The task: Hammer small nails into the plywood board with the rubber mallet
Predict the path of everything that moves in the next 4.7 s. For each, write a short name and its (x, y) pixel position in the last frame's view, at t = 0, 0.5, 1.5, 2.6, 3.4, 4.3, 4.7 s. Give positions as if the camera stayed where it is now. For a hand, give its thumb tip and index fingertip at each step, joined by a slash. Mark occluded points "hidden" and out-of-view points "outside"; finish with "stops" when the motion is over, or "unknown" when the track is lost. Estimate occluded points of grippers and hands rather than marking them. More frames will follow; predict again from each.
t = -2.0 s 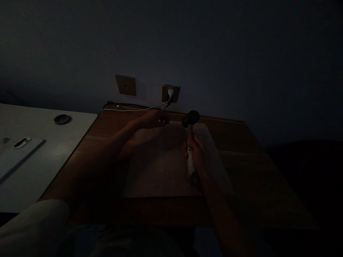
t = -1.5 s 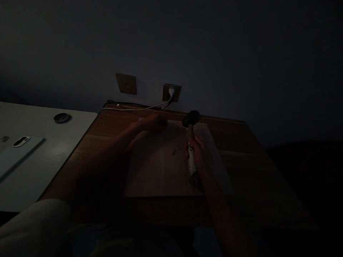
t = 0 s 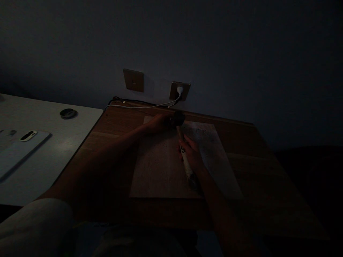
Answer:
rubber mallet with black head: (183, 147) (184, 145) (209, 141) (202, 143) (199, 143) (177, 147) (178, 147)
left hand: (170, 127)/(175, 121) (169, 127)/(176, 119) (183, 147)/(185, 151) (163, 127)/(168, 126) (165, 127)/(168, 128) (165, 127)/(170, 118) (165, 127)/(170, 120)
right hand: (177, 139)/(179, 144) (179, 138)/(181, 143) (208, 135)/(208, 139) (200, 135)/(200, 140) (197, 136)/(197, 139) (171, 139)/(173, 144) (173, 139)/(174, 143)

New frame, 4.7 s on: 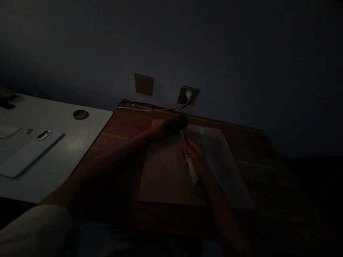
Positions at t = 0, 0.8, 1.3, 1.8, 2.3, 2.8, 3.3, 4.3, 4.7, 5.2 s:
rubber mallet with black head: (187, 151) (209, 148) (212, 148) (209, 149) (201, 150) (199, 150) (186, 149) (180, 150) (180, 151) (205, 163)
small nail: hidden hidden (193, 153) (169, 126) (168, 127) (168, 127) (168, 126) hidden hidden hidden
left hand: (173, 131)/(177, 124) (189, 155)/(195, 155) (186, 153)/(188, 159) (167, 130)/(169, 129) (168, 130)/(168, 129) (167, 131)/(168, 130) (167, 131)/(171, 127) (168, 131)/(172, 121) (168, 131)/(172, 121) (168, 132)/(171, 125)
right hand: (182, 143)/(182, 147) (207, 139)/(207, 142) (210, 139)/(210, 141) (207, 138)/(207, 141) (199, 141)/(200, 145) (196, 141)/(196, 145) (180, 140)/(181, 146) (174, 141)/(176, 145) (173, 143)/(176, 147) (204, 149)/(202, 156)

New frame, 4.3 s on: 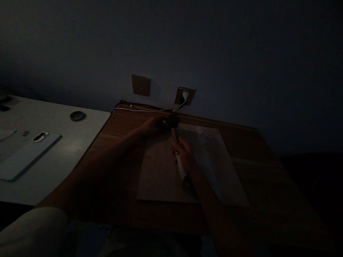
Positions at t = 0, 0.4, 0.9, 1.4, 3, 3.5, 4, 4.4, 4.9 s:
rubber mallet with black head: (177, 150) (177, 151) (202, 162) (204, 169) (193, 165) stops
square plywood board: (188, 162) (188, 162) (188, 162) (188, 162) (251, 169) (209, 159) (179, 159) stops
left hand: (166, 131)/(169, 121) (166, 131)/(169, 122) (166, 132)/(169, 126) (165, 133)/(169, 124) (212, 201)/(220, 190) (160, 184)/(172, 174) (130, 177)/(142, 172) (159, 129)/(163, 126) (160, 128)/(164, 130)
right hand: (172, 141)/(174, 145) (171, 142)/(174, 147) (201, 148)/(199, 155) (205, 156)/(204, 162) (296, 197)/(292, 195) (257, 209)/(256, 198) (233, 186)/(228, 180) (203, 130)/(200, 130) (197, 132)/(193, 132)

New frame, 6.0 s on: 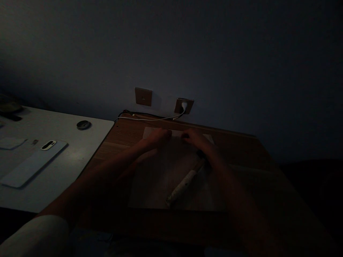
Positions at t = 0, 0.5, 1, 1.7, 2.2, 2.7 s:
right hand: (185, 139)/(180, 139) (182, 137)/(175, 136) (179, 138)/(173, 139) (173, 142)/(165, 140) (217, 165)/(211, 162) (272, 241)/(270, 240)

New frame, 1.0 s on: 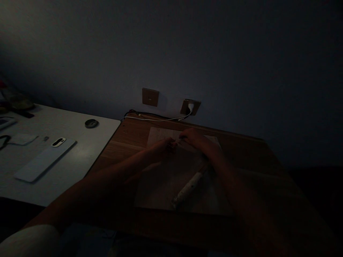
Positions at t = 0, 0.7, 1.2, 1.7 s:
left hand: (176, 140)/(175, 144) (181, 138)/(183, 145) (187, 147)/(188, 149) (182, 166)/(191, 166)
right hand: (184, 138)/(178, 139) (179, 142)/(171, 140) (224, 167)/(218, 164) (280, 248)/(278, 246)

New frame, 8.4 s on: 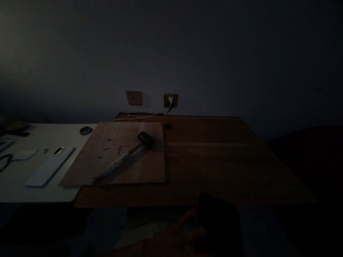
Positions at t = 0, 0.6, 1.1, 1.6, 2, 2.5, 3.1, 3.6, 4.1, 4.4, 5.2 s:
black smartphone: (219, 225) (193, 202) (196, 204) (198, 202) (203, 211) (203, 212) (204, 209) stops
left hand: outside/(210, 254) (170, 221)/(173, 191) (174, 227)/(177, 191) (190, 256)/(185, 187) outside/(190, 191) outside/(192, 185) outside/(186, 186) outside/(186, 187) (193, 252)/(185, 187) stops

